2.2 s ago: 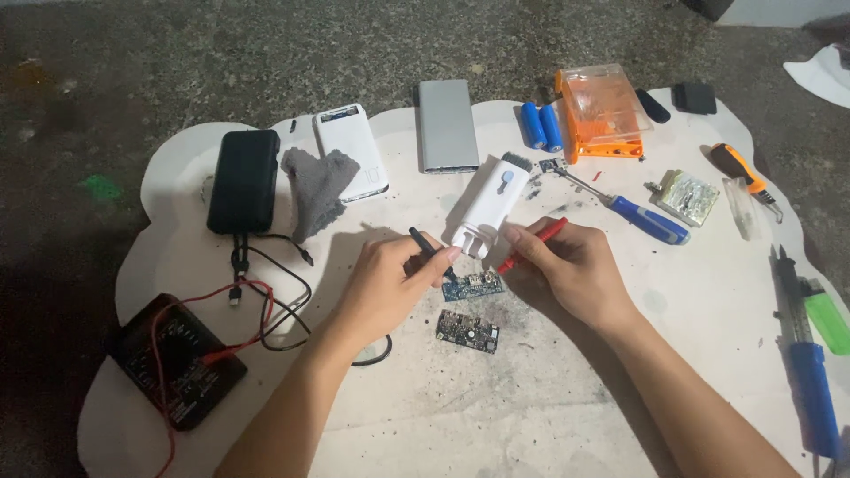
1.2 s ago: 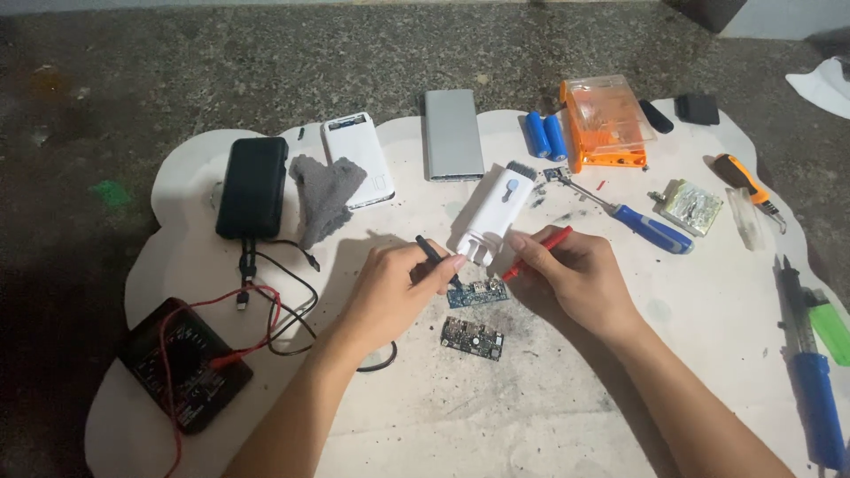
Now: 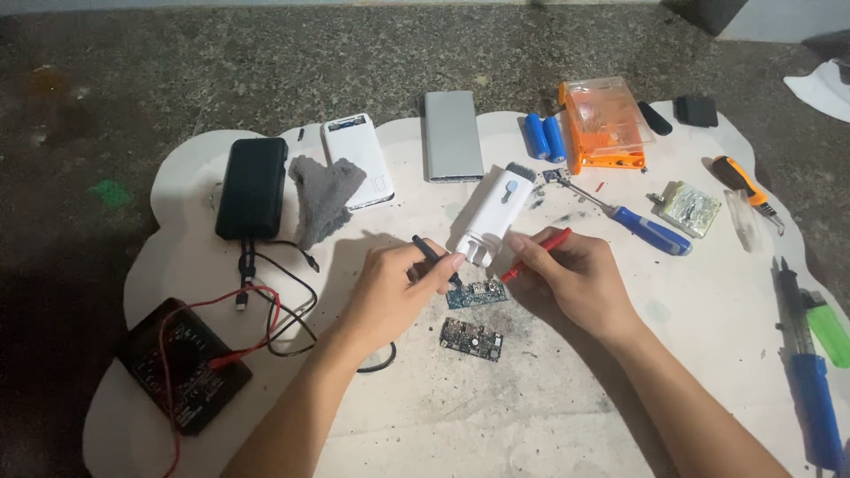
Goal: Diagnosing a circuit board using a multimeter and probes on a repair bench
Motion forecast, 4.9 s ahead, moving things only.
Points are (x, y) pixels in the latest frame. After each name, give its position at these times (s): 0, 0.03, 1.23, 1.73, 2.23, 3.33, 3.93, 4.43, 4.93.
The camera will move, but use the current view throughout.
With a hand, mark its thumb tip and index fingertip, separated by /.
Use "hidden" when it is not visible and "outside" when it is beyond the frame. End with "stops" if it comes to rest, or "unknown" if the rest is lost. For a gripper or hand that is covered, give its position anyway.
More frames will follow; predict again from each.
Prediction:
right hand: (514, 244)/(514, 262) (514, 245)/(514, 263) (509, 247)/(511, 269) (503, 258)/(505, 276) (507, 245)/(510, 265) (517, 244)/(518, 272) (509, 249)/(505, 275) (517, 241)/(514, 271) (500, 250)/(504, 266)

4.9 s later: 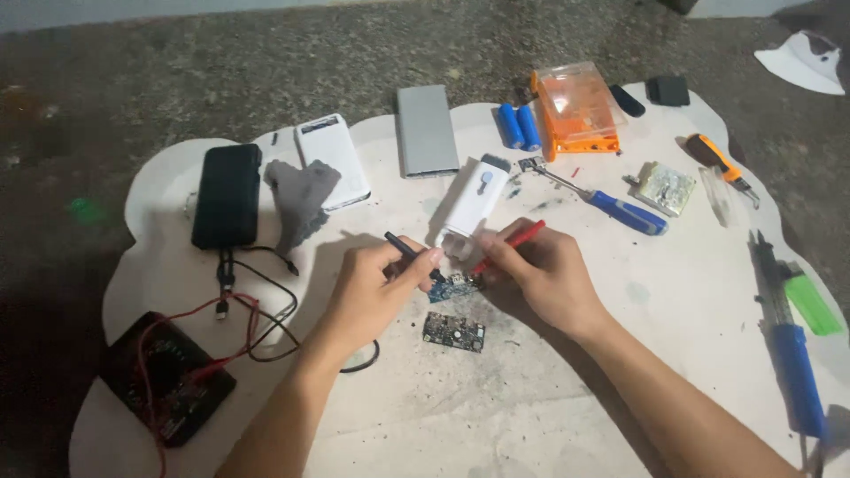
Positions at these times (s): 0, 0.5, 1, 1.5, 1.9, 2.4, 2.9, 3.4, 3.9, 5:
black multimeter probe: (413, 256) (414, 255) (420, 262) (420, 262) (421, 259) (420, 258) (385, 240) (428, 256) stops
red multimeter probe: (509, 247) (512, 253) (494, 259) (498, 259) (499, 257) (499, 257) (521, 232) (497, 251) (493, 254) (481, 255)
left hand: (435, 256)/(432, 276) (439, 256)/(437, 282) (445, 255)/(434, 282) (441, 251)/(430, 285) (440, 254)/(429, 282) (440, 258)/(432, 286) (406, 231)/(416, 241) (444, 257)/(440, 280) (426, 242)/(443, 270) (437, 245)/(441, 276)
right hand: (477, 242)/(483, 257) (472, 245)/(482, 267) (463, 258)/(471, 273) (465, 258)/(476, 275) (467, 257)/(475, 273) (466, 257)/(476, 274) (509, 218)/(489, 240) (484, 235)/(491, 282) (480, 231)/(503, 283) (458, 244)/(465, 278)

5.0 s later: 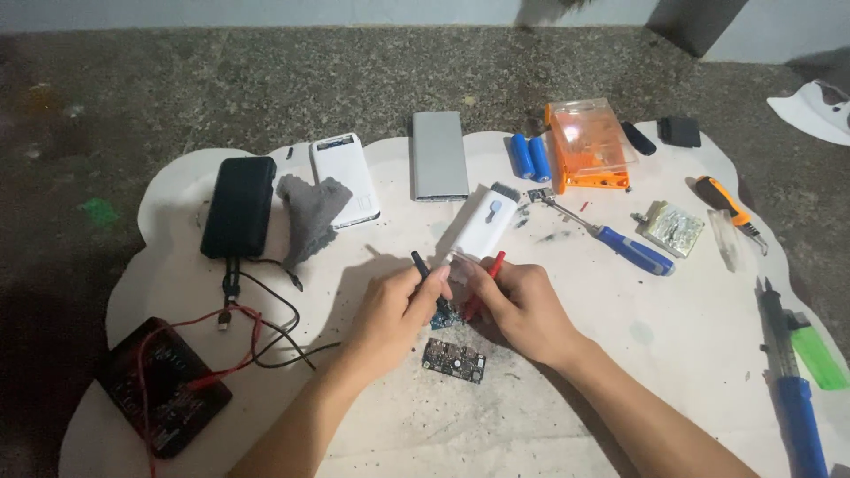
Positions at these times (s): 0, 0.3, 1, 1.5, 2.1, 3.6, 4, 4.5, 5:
black multimeter probe: (429, 279) (388, 261) (429, 276) (387, 265) (417, 273) (436, 290) (410, 281) (436, 294) (422, 286)
red multimeter probe: (485, 284) (549, 266) (491, 277) (538, 274) (537, 268) (485, 283) (532, 277) (488, 287) (507, 286)
left hand: (442, 271)/(443, 302) (393, 248)/(418, 274) (445, 272)/(449, 294) (394, 249)/(419, 274) (431, 267)/(440, 294) (455, 283)/(446, 321) (401, 262)/(448, 292) (448, 288)/(453, 312) (433, 279)/(450, 297)
right hand: (463, 271)/(467, 305) (534, 241)/(509, 278) (473, 265)/(475, 294) (516, 255)/(492, 284) (512, 248)/(499, 286) (463, 280)/(468, 310) (513, 258)/(497, 284) (470, 279)/(478, 308) (480, 269)/(479, 304)

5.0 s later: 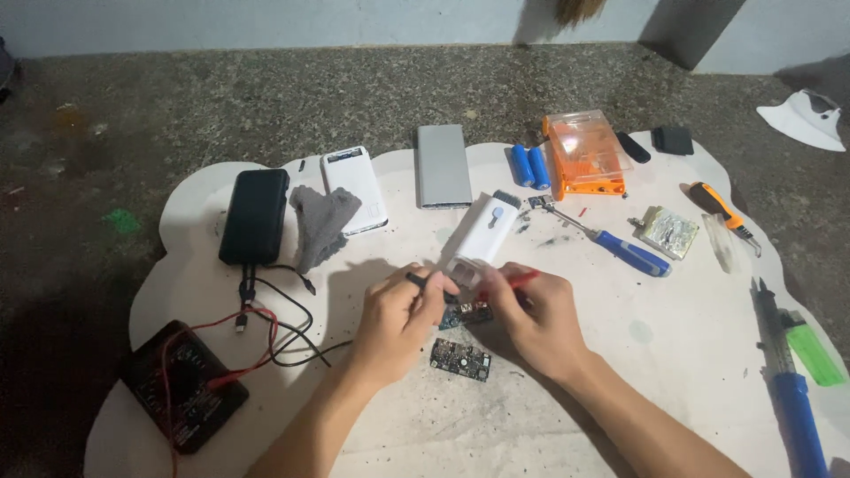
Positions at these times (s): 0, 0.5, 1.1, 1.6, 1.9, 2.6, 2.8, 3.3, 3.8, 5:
red multimeter probe: (509, 285) (512, 292) (527, 286) (497, 290) (501, 289) (502, 288) (499, 290) (510, 283) stops
left hand: (439, 280)/(455, 296) (448, 287)/(451, 314) (427, 274)/(447, 288) (450, 282)/(454, 304) (452, 282)/(447, 309) (453, 280)/(444, 311) (453, 283)/(444, 315) (441, 280)/(451, 298) stops
right hand: (483, 270)/(483, 304) (498, 273)/(485, 303) (504, 266)/(492, 294) (476, 281)/(484, 308) (480, 281)/(486, 307) (479, 279)/(485, 306) (481, 281)/(485, 307) (491, 273)/(491, 298) (491, 270)/(491, 298) (491, 268)/(512, 307)

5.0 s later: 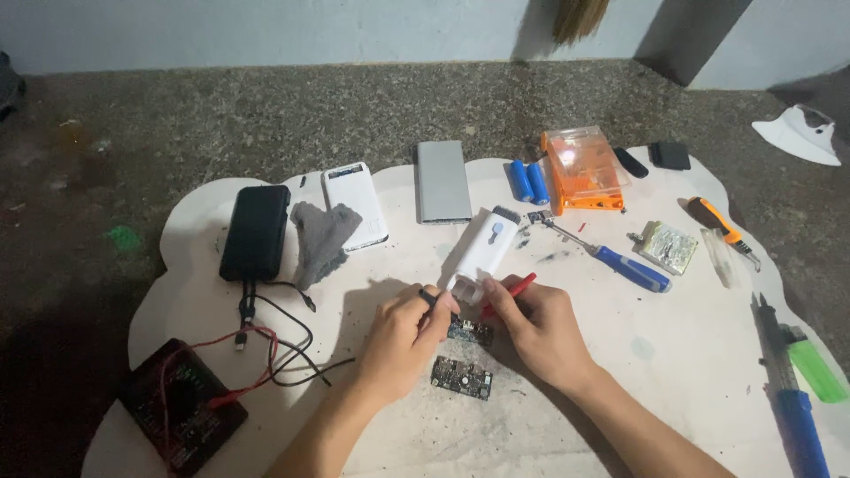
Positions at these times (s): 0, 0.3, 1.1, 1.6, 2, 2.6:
red multimeter probe: (509, 295) (508, 295) (530, 284) (509, 296) stops
left hand: (446, 300)/(453, 316) (444, 301)/(455, 316) (431, 291)/(444, 307) (440, 295)/(435, 326) (441, 292)/(450, 316) (444, 298)/(454, 315)
right hand: (491, 284)/(512, 324) (489, 284)/(519, 327) (515, 269)/(506, 303) (491, 285)/(496, 320) (494, 278)/(509, 322) (489, 287)/(499, 324)

